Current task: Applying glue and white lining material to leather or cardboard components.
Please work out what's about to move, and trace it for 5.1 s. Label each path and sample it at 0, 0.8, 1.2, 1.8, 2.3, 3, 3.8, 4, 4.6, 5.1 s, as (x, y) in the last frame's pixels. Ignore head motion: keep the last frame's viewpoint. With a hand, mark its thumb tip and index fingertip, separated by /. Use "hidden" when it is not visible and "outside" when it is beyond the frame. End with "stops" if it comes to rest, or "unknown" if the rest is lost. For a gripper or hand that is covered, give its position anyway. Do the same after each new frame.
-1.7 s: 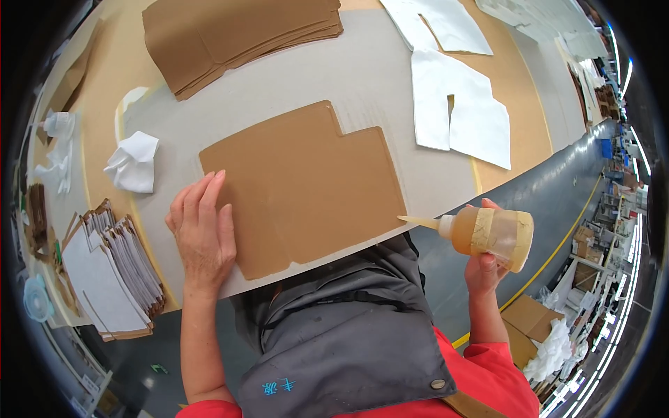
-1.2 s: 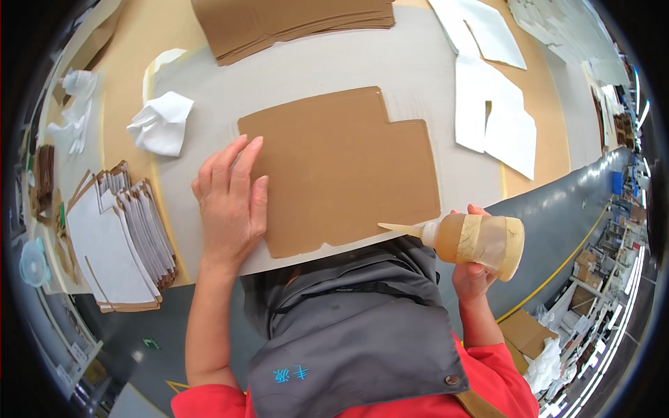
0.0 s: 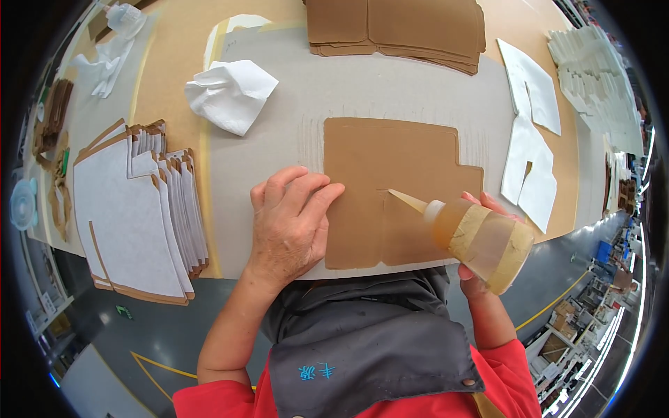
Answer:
glue squeeze bottle: (473, 236) (476, 265) (502, 274) (476, 200) (470, 240) (464, 202) (439, 134) (436, 162) (423, 248) (588, 193)
left hand: (312, 209)/(336, 189) (306, 207)/(332, 185) (299, 206)/(327, 186) (286, 212)/(311, 187) (285, 202)/(310, 184) (283, 205)/(308, 182) (284, 209)/(309, 184) (287, 210)/(312, 183) (284, 209)/(306, 182) (248, 205)/(266, 181)
right hand: (450, 288)/(500, 197) (471, 310)/(488, 228) (498, 303)/(520, 238) (498, 223)/(495, 168) (484, 264)/(483, 203) (503, 208)/(463, 169) (468, 138)/(446, 123) (464, 169)/(445, 138) (436, 287)/(436, 200) (596, 190)/(585, 176)

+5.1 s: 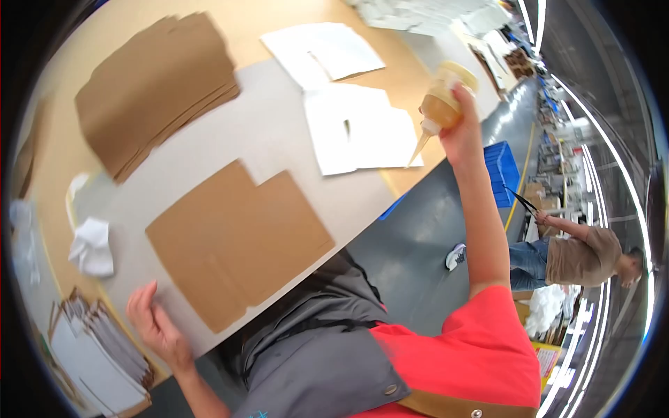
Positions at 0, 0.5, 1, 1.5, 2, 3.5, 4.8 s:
white slotted lining piece: (361, 127) (361, 127) (363, 139) (483, 146) (577, 205) (253, 244) (254, 242)
left hand: (155, 311)/(154, 288) (152, 314)/(151, 294) (196, 225)/(213, 202) (363, 200)/(336, 118) (421, 170)/(422, 81) (206, 280)/(184, 253) (211, 271)/(192, 246)
right hand: (454, 89)/(438, 86) (406, 93)/(419, 77) (330, 94)/(329, 87) (440, 112)/(441, 105) (554, 159)/(543, 70) (319, 206)/(313, 204) (317, 204)/(314, 204)

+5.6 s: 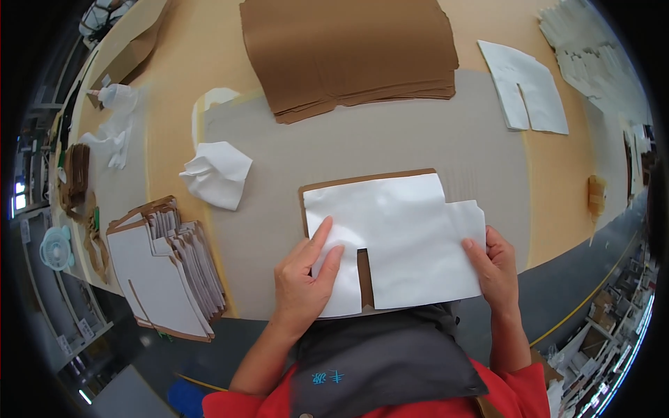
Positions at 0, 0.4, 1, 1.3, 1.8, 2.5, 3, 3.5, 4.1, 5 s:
left hand: (339, 250)/(328, 218) (339, 254)/(330, 220) (337, 267)/(331, 234) (337, 280)/(328, 237) (337, 282)/(314, 232) (382, 244)/(398, 213) (415, 238)/(426, 196) (429, 260)/(449, 223) (431, 277)/(456, 257) (343, 261)/(349, 221)
right hand: (467, 238)/(461, 235) (467, 239)/(460, 233) (468, 239)/(462, 234) (470, 238)/(463, 234) (468, 240)/(462, 233) (465, 243)/(460, 237) (459, 241)/(457, 237) (465, 251)/(477, 227) (470, 263)/(478, 240) (389, 282)/(387, 227)

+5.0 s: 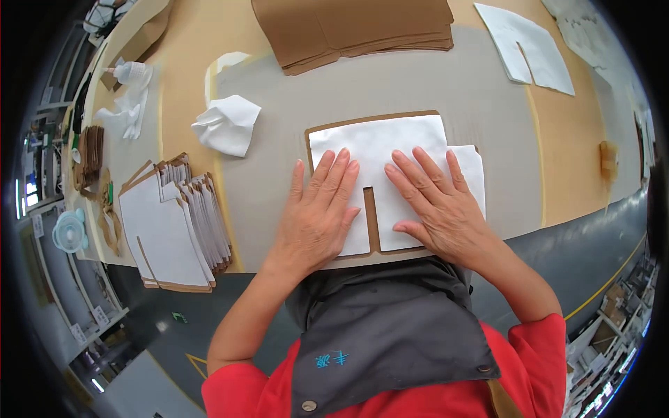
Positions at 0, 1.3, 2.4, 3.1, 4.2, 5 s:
white slotted lining piece: (395, 186) (392, 181) (387, 183) (379, 182) (373, 183) (374, 191)
left hand: (349, 209)/(354, 166) (368, 190)/(334, 138) (312, 187)/(284, 152) (325, 174)/(311, 149) (342, 172)/(325, 152) (318, 179)/(327, 152)
right hand: (396, 231)/(392, 172) (409, 191)/(435, 121) (363, 138)/(358, 135) (350, 142)/(343, 134) (357, 144)/(344, 136) (365, 158)/(354, 144)

